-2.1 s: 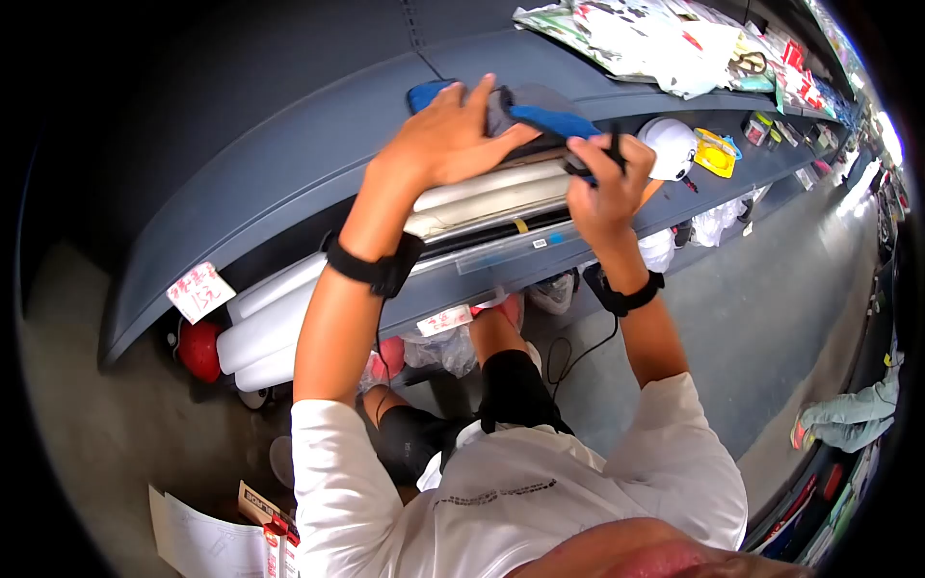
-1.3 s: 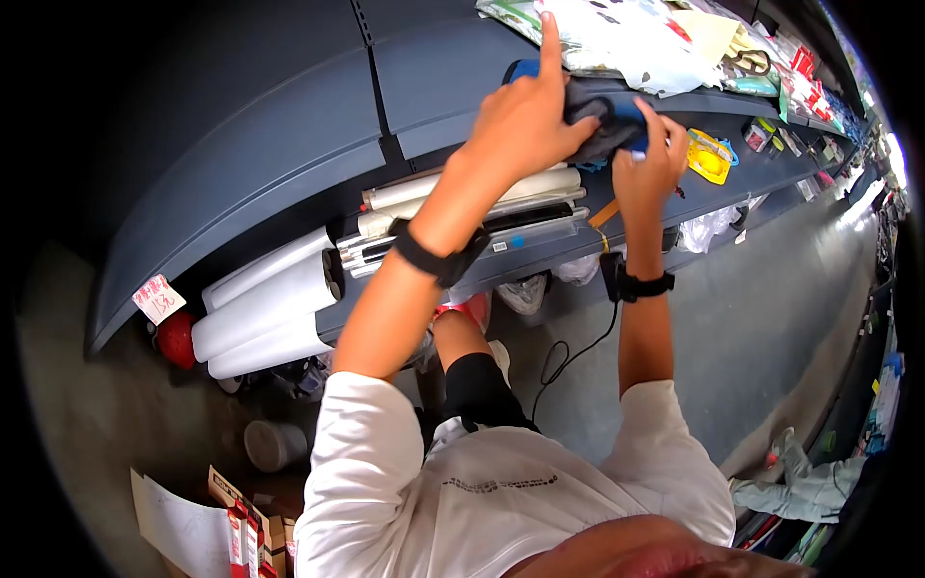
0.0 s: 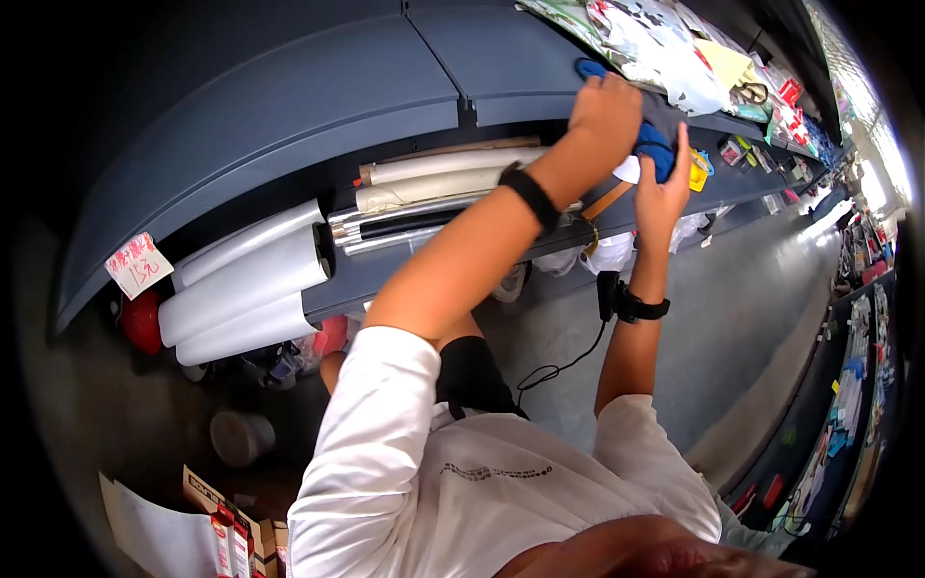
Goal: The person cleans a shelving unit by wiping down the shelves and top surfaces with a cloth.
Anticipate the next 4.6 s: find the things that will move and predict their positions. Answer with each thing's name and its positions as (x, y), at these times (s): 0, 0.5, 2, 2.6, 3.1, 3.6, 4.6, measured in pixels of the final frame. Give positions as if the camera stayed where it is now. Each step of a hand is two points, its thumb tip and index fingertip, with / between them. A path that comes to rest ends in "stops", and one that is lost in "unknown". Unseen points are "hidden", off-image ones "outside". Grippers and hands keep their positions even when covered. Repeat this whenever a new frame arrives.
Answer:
blue and gray cleaning cloth: (650, 127) (382, 108) (55, 285) (68, 250) (188, 125) (102, 223) (359, 104)
left hand: (622, 123)/(624, 94) (452, 170)/(406, 94) (56, 297)/(49, 299) (84, 244)/(69, 249) (187, 155)/(170, 126) (83, 229)/(69, 236) (333, 109)/(332, 69)
right hand: (642, 151)/(677, 120) (441, 97)/(462, 49) (247, 145)/(266, 106) (247, 147)/(263, 116) (242, 157)/(261, 122) (251, 159)/(270, 116) (373, 141)/(384, 33)

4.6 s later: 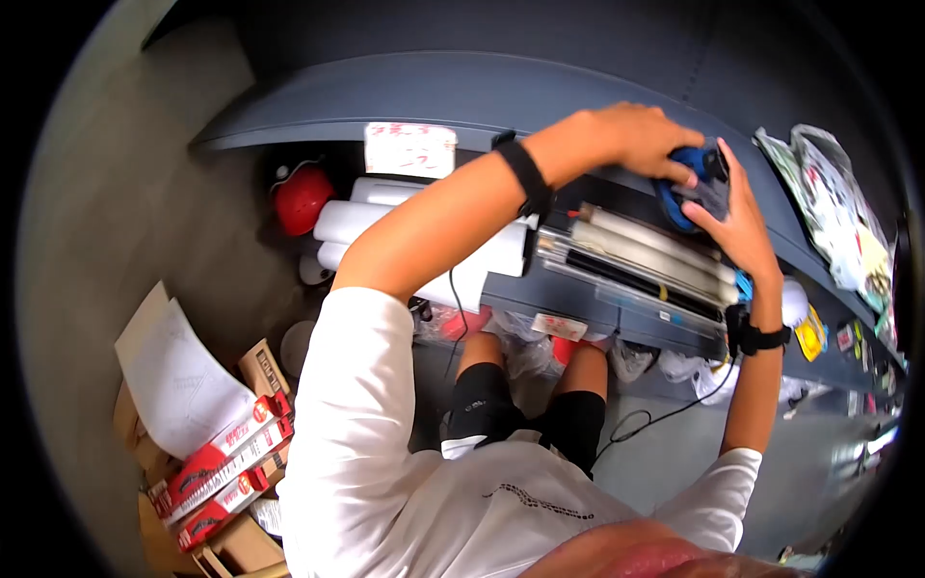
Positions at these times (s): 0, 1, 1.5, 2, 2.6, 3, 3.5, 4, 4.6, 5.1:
blue and gray cleaning cloth: (697, 182) hidden hidden (712, 286) (683, 377) (626, 341) (647, 356) (577, 311) (646, 344) (603, 261)
left hand: (688, 176)/(681, 141) (569, 127)/(587, 128) (657, 160)/(647, 138) (672, 335)/(682, 318) (651, 373)/(661, 355) (579, 338)/(580, 316) (644, 368)/(635, 366) (572, 298)/(571, 293) (640, 377)/(643, 324) (595, 285)/(631, 274)
right hand: (697, 213)/(729, 147) (553, 426)/(552, 423) (543, 425)/(548, 414) (594, 353)/(591, 342) (684, 359)/(701, 345) (621, 324)/(634, 321) (646, 334)/(658, 327) (589, 300)/(591, 290) (650, 333)/(656, 326) (648, 264)/(640, 230)

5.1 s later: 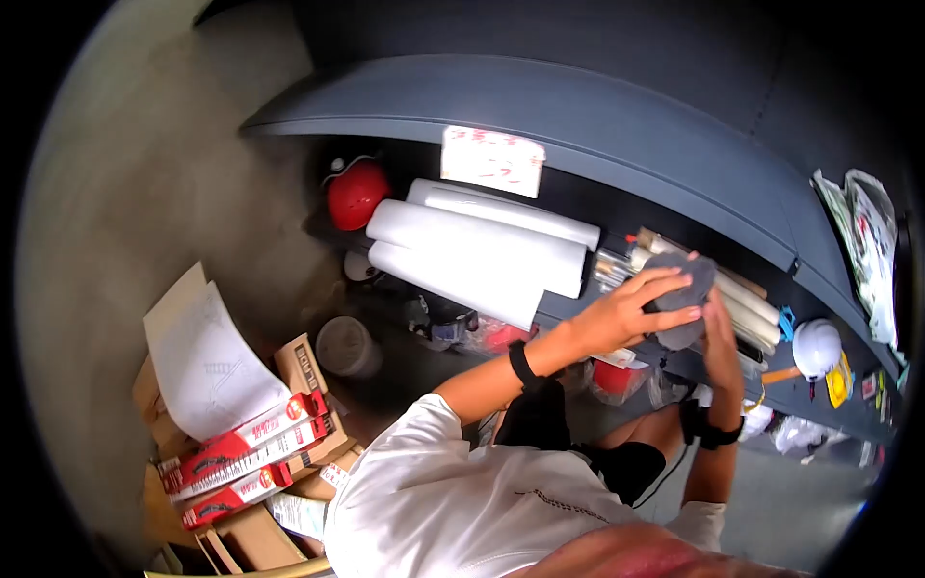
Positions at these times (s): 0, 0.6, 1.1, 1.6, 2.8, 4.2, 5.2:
blue and gray cleaning cloth: (676, 296) (484, 50) (458, 70) (325, 86) (320, 93) (694, 160) (546, 75)
left hand: (665, 318)/(707, 313) (445, 48)/(485, 20) (444, 73)/(456, 66) (331, 87)/(336, 83) (316, 89)/(324, 86) (679, 174)/(688, 161) (504, 60)/(504, 69)
right hand: (719, 303)/(709, 267) (683, 224)/(698, 180) (657, 207)/(674, 162) (658, 212)/(678, 159) (652, 214)/(676, 162) (692, 194)/(707, 154) (797, 246)/(801, 233)

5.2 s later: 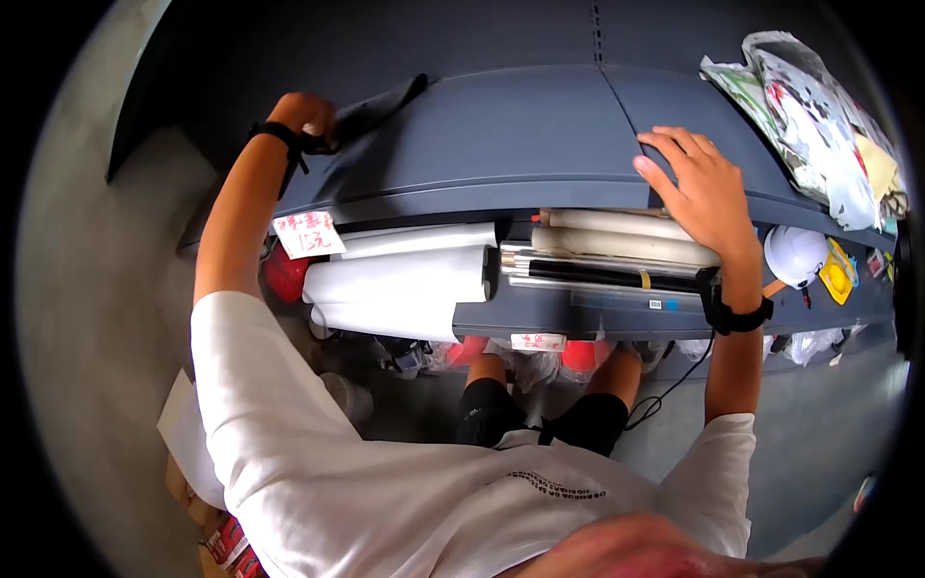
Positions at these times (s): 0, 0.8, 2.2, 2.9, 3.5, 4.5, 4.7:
blue and gray cleaning cloth: (354, 118) (577, 70) (488, 146) (596, 137) (517, 183) (498, 157) (489, 145)
left hand: (309, 130)/(318, 133) (554, 72)/(566, 68) (437, 183)/(423, 138) (274, 161)/(283, 147) (289, 157)/(298, 149) (318, 173)/(306, 162) (319, 175)/(306, 162)
right hand: (642, 165)/(654, 142) (660, 150)/(682, 148) (460, 187)/(449, 163) (585, 104)/(561, 87) (560, 156)/(504, 134) (537, 165)/(516, 134) (532, 170)/(504, 144)

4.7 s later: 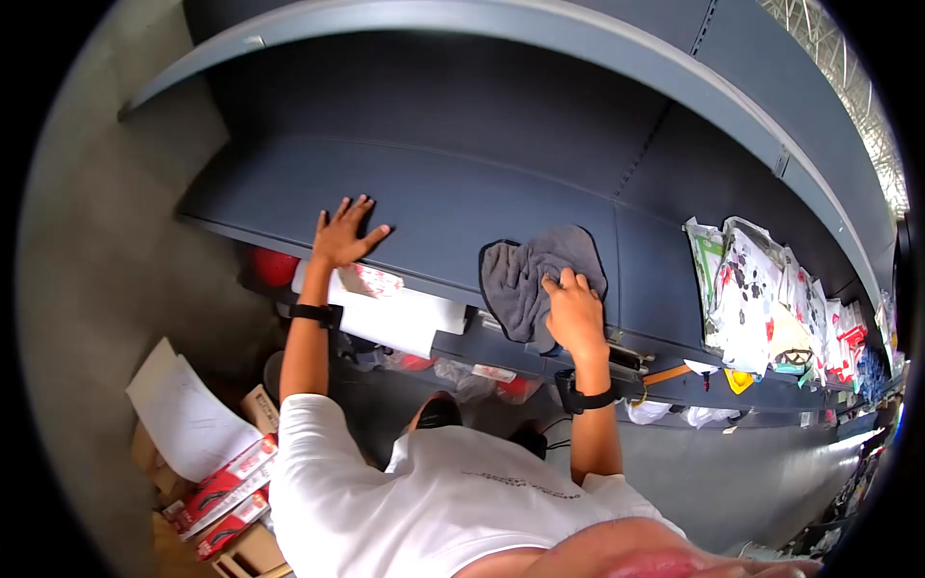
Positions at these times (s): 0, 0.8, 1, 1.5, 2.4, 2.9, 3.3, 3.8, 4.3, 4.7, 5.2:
blue and gray cleaning cloth: (538, 277) (538, 275) (607, 243) (632, 56) (772, 152) (627, 50) (446, 6) (586, 45) (298, 21) outside (681, 60)
left hand: (390, 231)/(368, 201) outside/(240, 3) outside outside outside outside outside (520, 12)/outside (226, 25)/(235, 25) (371, 4)/outside (703, 65)/(715, 49)
right hand: (559, 307)/(547, 280) (571, 271)/(577, 273) (683, 270)/(661, 235) (550, 17)/(558, 13) (791, 143)/(798, 157) outside/(542, 19) outside (541, 5)/(615, 27) (246, 22)/(296, 4) outside (702, 74)/(695, 62)

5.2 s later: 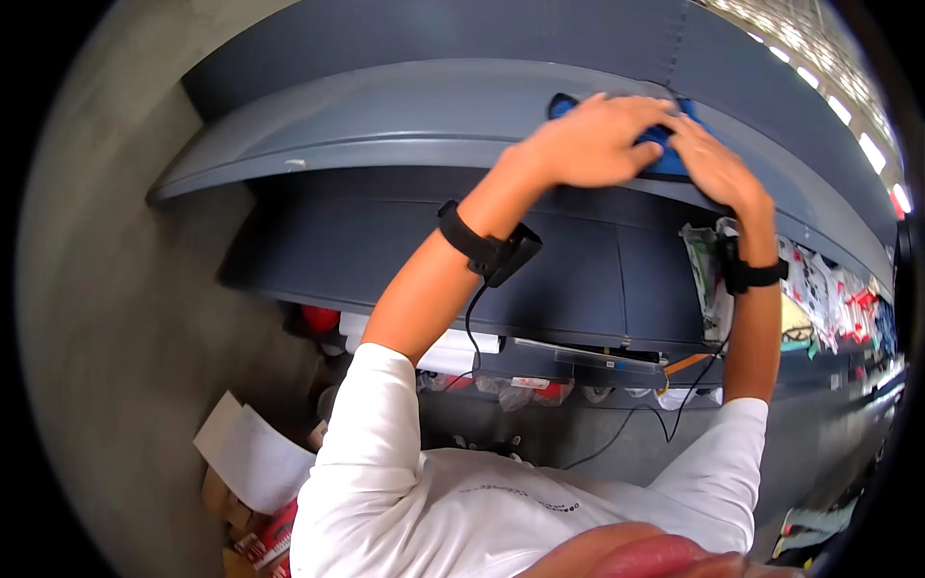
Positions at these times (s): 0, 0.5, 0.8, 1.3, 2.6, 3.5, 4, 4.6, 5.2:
blue and gray cleaning cloth: (650, 139) (695, 154) (580, 90) (492, 82) (385, 79) (303, 111) (294, 114) (261, 124) (206, 140)
left hand: (662, 163)/(674, 137) (303, 134)/(305, 128) (345, 130)/(343, 126) (348, 144)/(343, 127) (339, 149)/(323, 133) (342, 133)/(308, 85) (259, 131)/(264, 117) (264, 138)/(272, 118) (180, 159)/(179, 151)
right hand: (671, 142)/(668, 118) (688, 141)/(703, 123) (517, 79)/(548, 73) (543, 69)/(552, 70) (355, 85)/(338, 78) (326, 116)/(326, 94) (394, 149)/(419, 100) (393, 165)/(412, 100) (396, 161)/(420, 100)

